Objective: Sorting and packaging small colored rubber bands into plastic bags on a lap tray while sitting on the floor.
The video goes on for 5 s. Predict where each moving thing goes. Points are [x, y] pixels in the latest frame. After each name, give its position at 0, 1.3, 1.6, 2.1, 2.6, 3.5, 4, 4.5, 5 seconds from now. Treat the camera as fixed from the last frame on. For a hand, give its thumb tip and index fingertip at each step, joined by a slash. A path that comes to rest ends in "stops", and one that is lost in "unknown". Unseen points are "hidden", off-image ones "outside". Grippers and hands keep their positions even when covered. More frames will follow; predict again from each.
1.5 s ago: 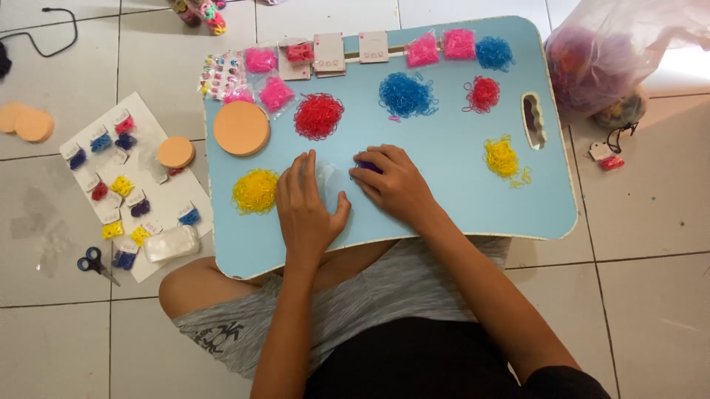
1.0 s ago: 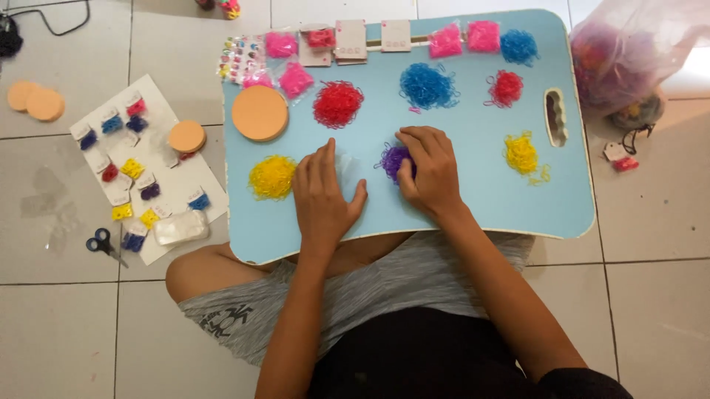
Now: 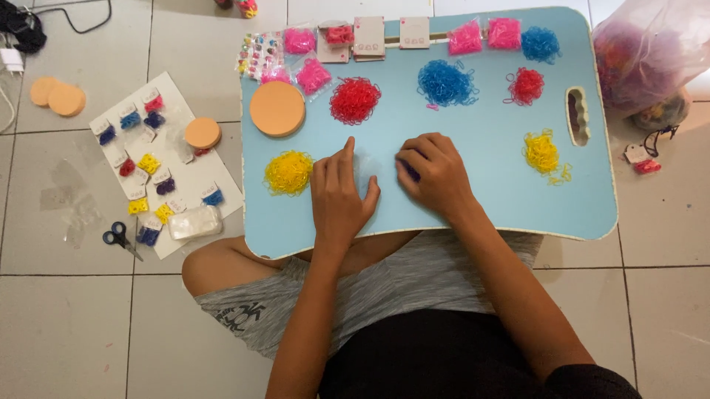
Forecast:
pile of purple rubber bands: [412, 168] [432, 163] stops
clear plastic bag: [365, 168] [374, 179] [374, 179] [374, 178] [378, 186] [379, 187] [375, 177] [360, 183] [360, 183]
small bag of pink rubber bands: [313, 75] [313, 75] [313, 75] [313, 75] [313, 75] [313, 75] [313, 75] [313, 75] [331, 64]
loose pink rubber band: [433, 107] [430, 106] [434, 109] [439, 116] [452, 113] [451, 113] [455, 111] hidden hidden
left hand: [372, 176]/[352, 139] [376, 184]/[367, 143] [376, 184]/[366, 143] [380, 183]/[369, 143] [386, 194]/[383, 163] [385, 197]/[386, 164] [387, 182]/[367, 145] [281, 78]/[291, 62] [312, 60]/[307, 59]
right hand: [397, 159]/[399, 159] [439, 114]/[434, 108] [443, 118]/[443, 117] [443, 121]/[446, 116] [455, 111]/[456, 112] [456, 114]/[458, 106] [462, 110]/[457, 106] [453, 114]/[454, 107] [453, 115]/[452, 109]

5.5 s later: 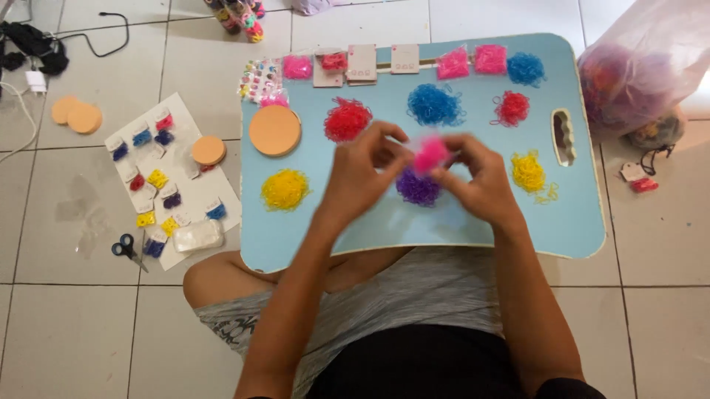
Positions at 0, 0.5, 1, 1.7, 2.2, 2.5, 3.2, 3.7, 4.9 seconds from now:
small bag of pink rubber bands: [429, 154] [451, 219] [405, 234] [401, 220] [400, 218] [402, 217] [403, 222] [403, 224] [397, 220]
left hand: [412, 159]/[405, 139] [448, 209]/[449, 199] [433, 243]/[428, 219] [427, 227]/[411, 195] [421, 228]/[405, 189] [417, 230]/[402, 189] [420, 232]/[413, 207] [421, 234]/[415, 217] [417, 223]/[412, 205]
right hand: [424, 171]/[432, 143] [441, 207]/[455, 196] [441, 226]/[450, 220] [440, 216]/[446, 199] [428, 215]/[424, 209] [428, 220]/[425, 212] [422, 227]/[425, 220] [421, 228]/[423, 218] [418, 224]/[421, 212]

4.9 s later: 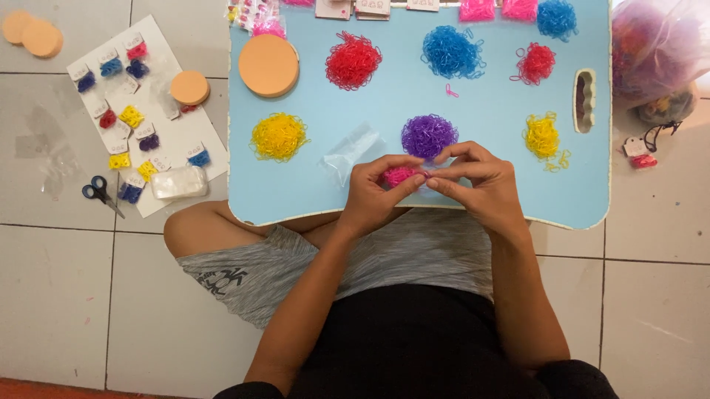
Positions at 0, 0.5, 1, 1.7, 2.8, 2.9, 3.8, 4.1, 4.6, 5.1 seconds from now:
loose pink rubber band: [451, 90] [451, 90] [451, 90] [451, 90] [450, 90] [450, 96] [445, 156] [428, 157] hidden hidden
left hand: [426, 180]/[423, 161] [424, 182]/[421, 170] [431, 190]/[425, 169] [425, 190]/[420, 175] [427, 192]/[406, 146] [424, 190]/[406, 145] [429, 188]/[420, 149] [430, 190]/[422, 149] [428, 194]/[417, 146] [427, 195]/[428, 159]
right hand: [427, 182]/[431, 170] [428, 182]/[433, 174] [428, 185]/[432, 175] [425, 194]/[436, 183] [450, 95]/[456, 81] [448, 92]/[450, 88] [456, 156]/[448, 152] [441, 156]/[433, 151] [433, 165]/[423, 156] [427, 183]/[415, 175]

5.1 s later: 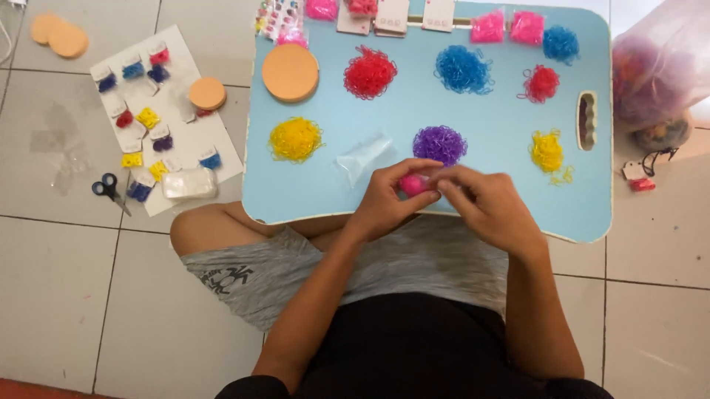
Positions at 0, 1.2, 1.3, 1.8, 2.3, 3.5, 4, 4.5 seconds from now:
pile of purple rubber bands: [439, 146] [439, 146] [439, 146] [439, 146] [439, 146] [439, 146] [429, 146] [437, 130]
clear plastic bag: [365, 157] [365, 157] [365, 157] [365, 157] hidden [388, 152] [390, 143] [390, 149]
small bag of pink rubber bands: [416, 184] [426, 183] [425, 185] [432, 180] [392, 119] [329, 36] stops
left hand: [440, 197]/[442, 162] [421, 167]/[415, 179] [418, 169]/[414, 179] [430, 178]/[424, 170] [400, 125]/[377, 102] [396, 152]/[383, 141] [396, 160]/[382, 116] [397, 163]/[390, 122]
right hand: [440, 184]/[429, 177] [436, 174]/[437, 169] [439, 170]/[452, 150] [444, 172]/[445, 167] [483, 159]/[511, 138] [477, 149]/[479, 146] [407, 157]/[412, 122] [409, 142]/[412, 125]

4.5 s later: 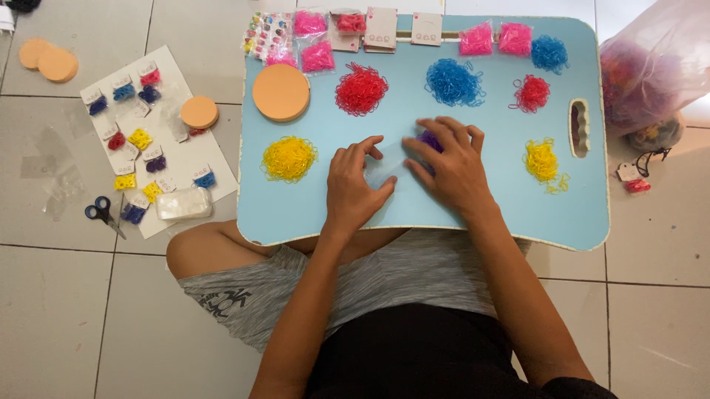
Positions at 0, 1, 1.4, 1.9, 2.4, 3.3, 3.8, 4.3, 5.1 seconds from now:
clear plastic bag: [384, 166] [393, 168] [395, 170] [403, 181] [406, 183] [415, 180] [406, 175] [396, 163] [412, 177]
single purple rubber band: hidden hidden [470, 160] [467, 163] [430, 174] [405, 191] [395, 187] [385, 184] hidden
left hand: [392, 180]/[382, 139] [394, 185]/[388, 139] [396, 186]/[392, 143] [405, 194]/[407, 156] [408, 197]/[410, 157] [390, 179]/[402, 152] [406, 190]/[399, 154] [406, 181]/[385, 142] [407, 195]/[402, 156]
right hand: [403, 158]/[405, 140] [468, 164]/[472, 145] [479, 157]/[476, 153] [474, 155]/[473, 156] [432, 171]/[432, 169] [444, 188]/[447, 198] [470, 174]/[461, 170] [465, 169]/[468, 164] [476, 163]/[478, 164]

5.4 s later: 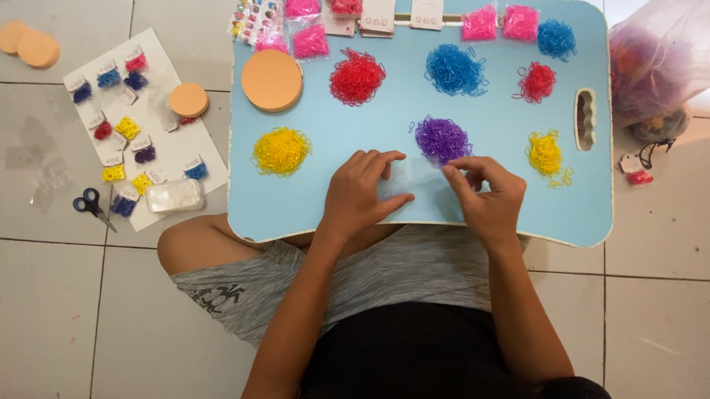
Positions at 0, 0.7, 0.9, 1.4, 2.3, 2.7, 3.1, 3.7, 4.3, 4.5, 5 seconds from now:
clear plastic bag: [412, 178] [399, 164] [397, 161] [404, 172] [414, 186] [409, 176] [371, 144] [416, 179] [410, 188] [403, 173] [375, 149]
left hand: [408, 194]/[402, 156] [404, 182]/[386, 153] [404, 180]/[381, 156] [406, 188]/[390, 162] [419, 217]/[408, 160] [407, 195]/[400, 158] [390, 167]/[359, 133] [411, 194]/[407, 157] [415, 205]/[412, 166] [407, 186]/[397, 155] [390, 162]/[362, 138]
right hand: [445, 165]/[451, 162] [446, 176]/[449, 169] [440, 170]/[445, 168] [455, 165]/[452, 166] [442, 180]/[440, 195] [482, 163]/[479, 151] [466, 173]/[475, 167] [469, 166]/[468, 169] [424, 192]/[424, 189] [475, 161]/[464, 156] [479, 157]/[478, 160]

